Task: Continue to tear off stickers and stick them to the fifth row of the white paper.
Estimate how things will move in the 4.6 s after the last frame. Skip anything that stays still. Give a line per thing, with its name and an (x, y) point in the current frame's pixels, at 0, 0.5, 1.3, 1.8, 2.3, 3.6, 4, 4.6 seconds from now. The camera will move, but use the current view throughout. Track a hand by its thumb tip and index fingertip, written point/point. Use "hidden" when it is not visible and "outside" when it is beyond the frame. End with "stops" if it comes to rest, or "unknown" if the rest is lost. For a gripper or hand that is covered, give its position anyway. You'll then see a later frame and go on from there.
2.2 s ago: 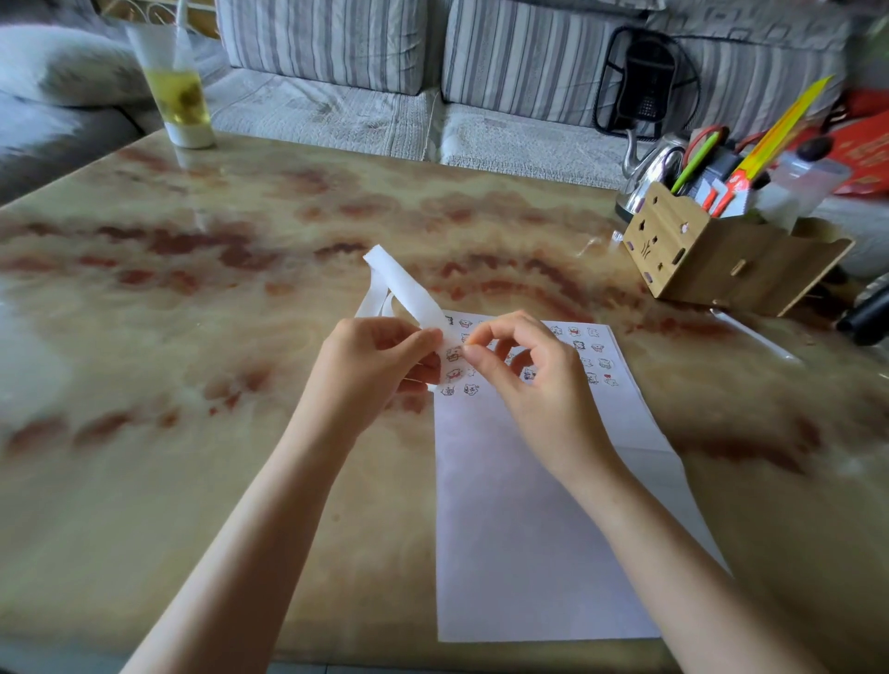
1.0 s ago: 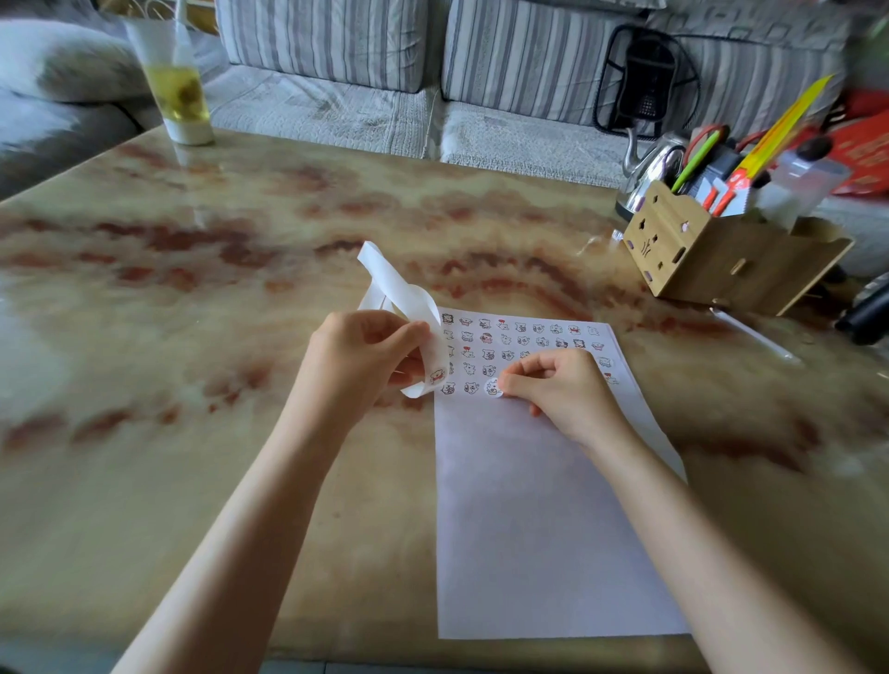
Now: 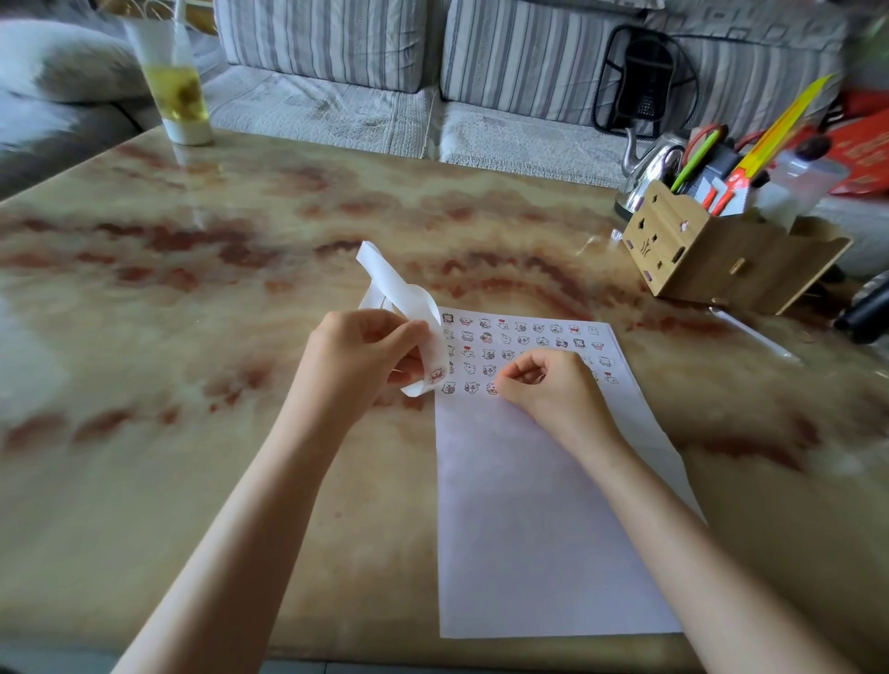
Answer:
long white sticker backing strip: (394, 286) (396, 286) (406, 281) (409, 281) (414, 283) (400, 284) stops
small red-marked cartoon sticker: (436, 374) (440, 374) (449, 363) (455, 355) (454, 360) (516, 386) stops
small pale cartoon sticker: hidden hidden hidden (468, 408) (449, 408) hidden hidden hidden
left hand: (418, 326)/(429, 339) (423, 323)/(432, 340) (425, 309)/(435, 331) (443, 327)/(456, 349) (447, 333)/(456, 354) (432, 331)/(440, 351) stops
right hand: (499, 379)/(501, 385) (492, 378)/(509, 369) (454, 359)/(454, 346) (463, 350)/(464, 341) (459, 354)/(461, 355) (515, 383)/(521, 385) (520, 383)/(521, 388) (512, 384)/(521, 385)

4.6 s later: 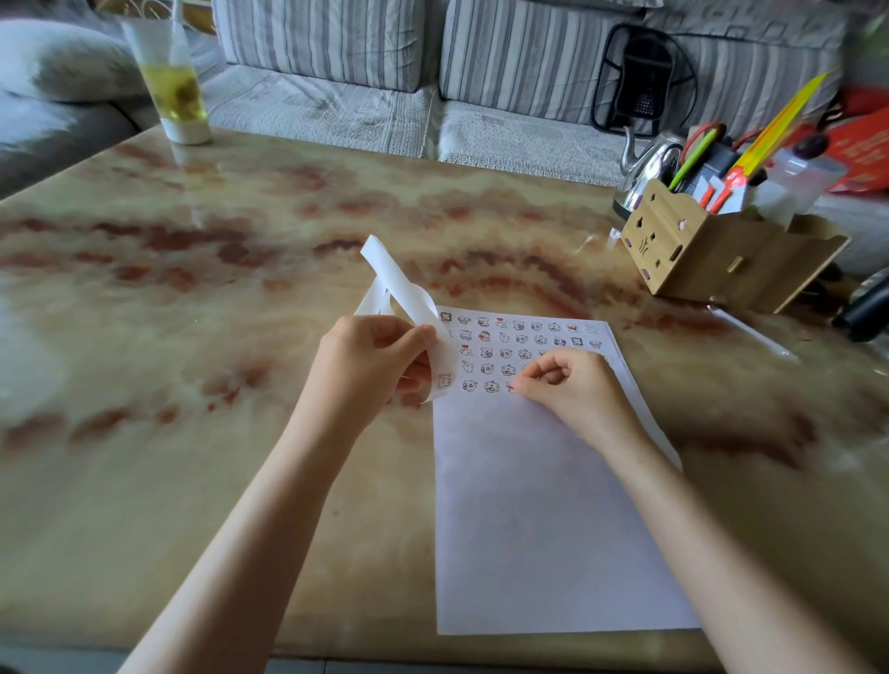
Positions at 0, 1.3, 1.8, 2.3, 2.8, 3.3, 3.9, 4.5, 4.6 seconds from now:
long white sticker backing strip: (397, 283) (405, 283) (421, 285) (420, 295) stops
small square-picture cartoon sticker: (443, 379) (455, 380) (496, 375) (507, 372) (513, 369) (509, 371) stops
small pale cartoon sticker: hidden hidden (498, 396) (514, 398) stops
left hand: (430, 329)/(438, 351) (436, 328)/(449, 346) (471, 324)/(484, 347) (497, 342)/(503, 363) (504, 339)/(511, 356) (499, 335)/(512, 359) stops
right hand: (510, 383)/(519, 384) (528, 375)/(528, 365) (515, 355)/(520, 352) (511, 360)/(517, 354) (518, 360)/(521, 356) (512, 364)/(517, 356) stops

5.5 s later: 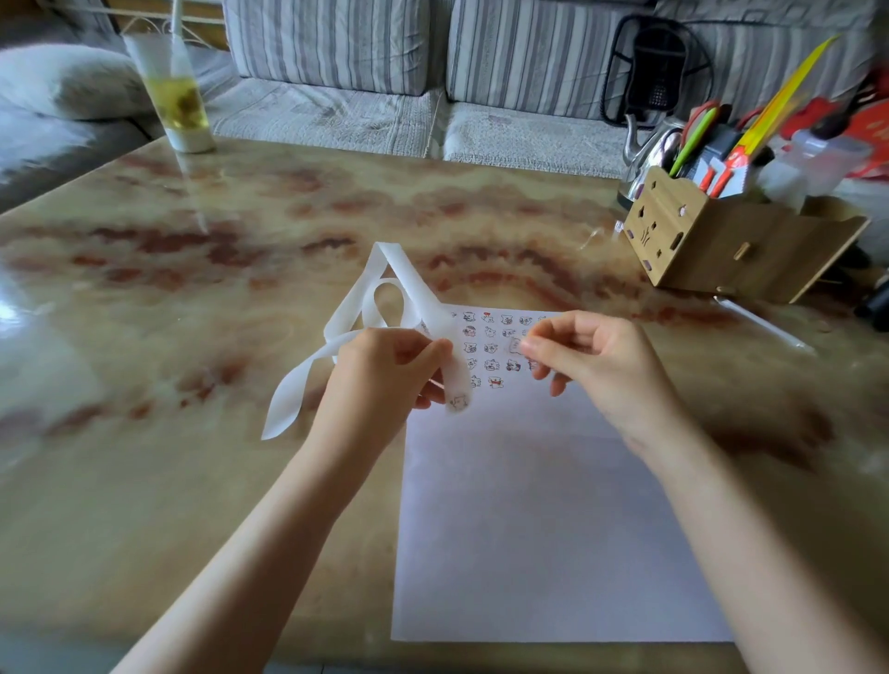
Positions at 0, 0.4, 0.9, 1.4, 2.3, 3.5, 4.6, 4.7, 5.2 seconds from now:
small square-picture cartoon sticker: (517, 345) (521, 373) (517, 381) stops
small pale cartoon sticker: (457, 402) (452, 422) (451, 421) (451, 421) (449, 422) (451, 422) (472, 372) stops
left hand: (441, 342)/(455, 370) (434, 368)/(436, 397) (431, 370)/(436, 397) (432, 371)/(437, 397) (435, 373)/(436, 397) (433, 373)/(436, 398) (465, 346)/(474, 363) (467, 348)/(475, 363) (462, 352)/(471, 370)
right hand: (521, 345)/(525, 348) (522, 367)/(527, 369) (517, 376)/(523, 376) (515, 376)/(520, 378) (516, 374)/(532, 362) (514, 367)/(532, 363) (482, 363)/(480, 356) (482, 362)/(479, 357) (473, 366)/(479, 373)

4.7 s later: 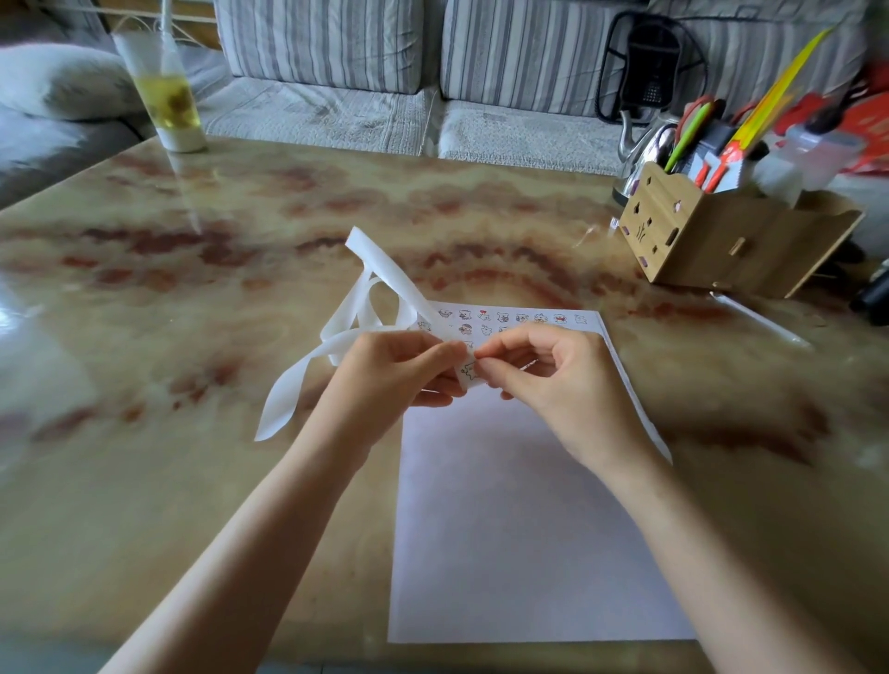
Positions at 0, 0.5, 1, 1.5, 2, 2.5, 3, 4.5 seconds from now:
small pale cartoon sticker: (468, 371) (466, 376) (544, 337) (540, 374) (537, 378) stops
left hand: (462, 346)/(471, 361) (457, 350)/(467, 368) (432, 365)/(436, 391) (433, 378)/(437, 401) (434, 382)/(438, 403) (434, 381)/(436, 402) (434, 383)/(436, 403) (416, 370)/(412, 389)
right hand: (478, 360)/(475, 355) (469, 364)/(475, 371) (549, 331)/(550, 336) (541, 365)/(545, 365) (536, 370)/(543, 370) (533, 374)/(540, 373) (529, 376)/(541, 375) (550, 353)/(549, 353)

